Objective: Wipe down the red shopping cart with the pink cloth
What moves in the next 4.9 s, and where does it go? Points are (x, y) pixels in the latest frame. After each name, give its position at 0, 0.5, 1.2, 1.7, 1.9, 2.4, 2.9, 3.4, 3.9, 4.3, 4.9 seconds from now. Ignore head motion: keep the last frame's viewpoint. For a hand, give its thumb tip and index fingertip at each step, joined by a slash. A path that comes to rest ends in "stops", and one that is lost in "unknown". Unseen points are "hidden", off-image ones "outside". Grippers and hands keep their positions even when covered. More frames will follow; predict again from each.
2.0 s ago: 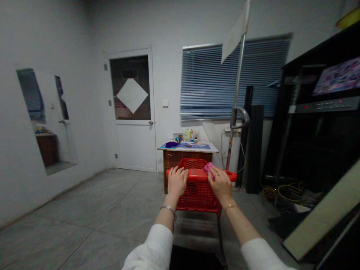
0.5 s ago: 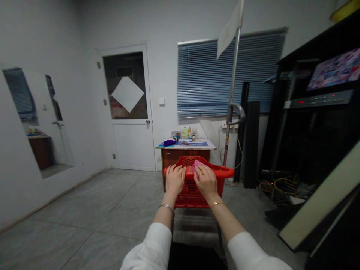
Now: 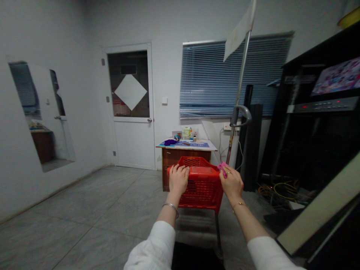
pink cloth: (223, 168) (203, 166) (204, 166) (225, 168) (227, 168) (201, 167) (216, 168) (208, 166) (213, 167) (201, 166) (211, 166)
right hand: (222, 170)/(222, 166) (204, 172)/(202, 166) (203, 172)/(202, 165) (225, 172)/(224, 167) (228, 170)/(228, 167) (201, 173)/(200, 167) (216, 171)/(217, 167) (211, 173)/(209, 167) (214, 171)/(214, 165) (201, 174)/(200, 167) (209, 171)/(209, 166)

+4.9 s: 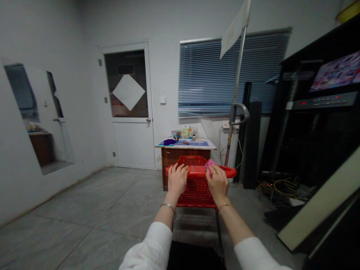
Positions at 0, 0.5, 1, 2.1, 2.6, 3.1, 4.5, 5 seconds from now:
pink cloth: (210, 166) (215, 167) (210, 166) (213, 166) (209, 166) (220, 167) (212, 167) (208, 166)
right hand: (209, 171)/(208, 165) (217, 173)/(216, 167) (211, 170)/(211, 165) (213, 171)/(213, 165) (211, 173)/(210, 166) (219, 170)/(219, 165) (211, 172)/(211, 166) (207, 175)/(206, 169)

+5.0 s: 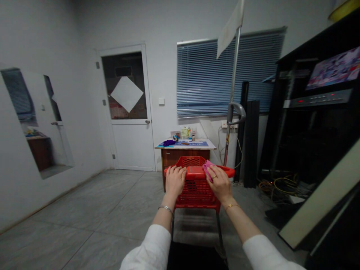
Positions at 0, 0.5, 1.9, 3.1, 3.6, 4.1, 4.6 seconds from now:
pink cloth: (207, 167) (208, 166) (201, 167) (198, 167) (227, 166) (198, 166) (222, 167)
right hand: (206, 175)/(204, 169) (207, 173)/(207, 166) (202, 176)/(199, 168) (197, 175)/(195, 168) (228, 170)/(227, 165) (198, 171)/(197, 166) (222, 171)/(221, 166)

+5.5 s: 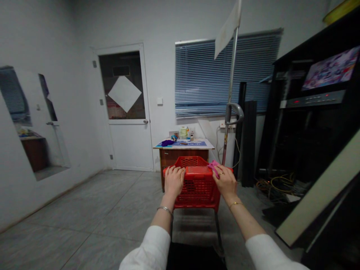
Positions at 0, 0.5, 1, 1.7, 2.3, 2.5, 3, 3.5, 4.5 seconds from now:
pink cloth: (214, 167) (211, 167) (212, 167) (200, 166) (225, 166) (214, 167) (202, 167) (218, 166) (220, 166)
right hand: (215, 172)/(214, 166) (212, 172)/(211, 166) (213, 173)/(212, 167) (199, 173)/(198, 167) (226, 169)/(226, 165) (214, 171)/(214, 166) (205, 174)/(203, 167) (218, 170)/(217, 166) (218, 171)/(217, 166)

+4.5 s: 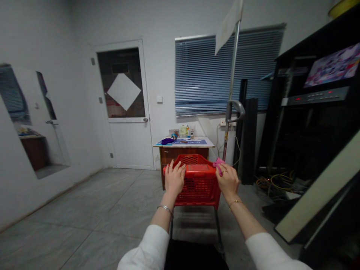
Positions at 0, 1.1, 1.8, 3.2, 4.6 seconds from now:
red shopping cart: (195, 184) (194, 183) (193, 183) (190, 186) (183, 186)
pink cloth: (219, 164) (214, 164) (203, 165) (210, 168) (213, 175)
left hand: (183, 170)/(185, 165) (183, 170)/(185, 166) (183, 170)/(184, 166) (169, 170)/(173, 167) (191, 172)/(194, 174)
right hand: (218, 169)/(217, 164) (214, 169)/(213, 164) (205, 172)/(203, 165) (210, 169)/(212, 171) (216, 175)/(214, 172)

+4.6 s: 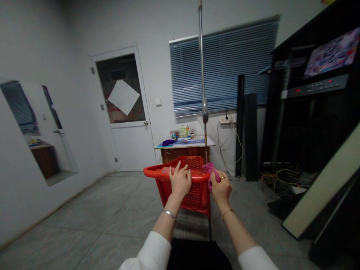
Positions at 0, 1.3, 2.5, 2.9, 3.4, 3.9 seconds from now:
red shopping cart: (183, 186) (190, 186) (204, 192) (205, 195) (205, 195) (202, 195)
pink cloth: (211, 173) (196, 171) (189, 182) (183, 184) (191, 186) (203, 187)
left hand: (190, 172)/(193, 173) (169, 170)/(175, 166) (172, 180)/(167, 170) (167, 178)/(159, 169) stops
right hand: (214, 173)/(213, 170) (195, 166)/(196, 165) (188, 185)/(189, 180) (181, 185)/(183, 181) (189, 187)/(190, 181) (204, 189)/(204, 183)

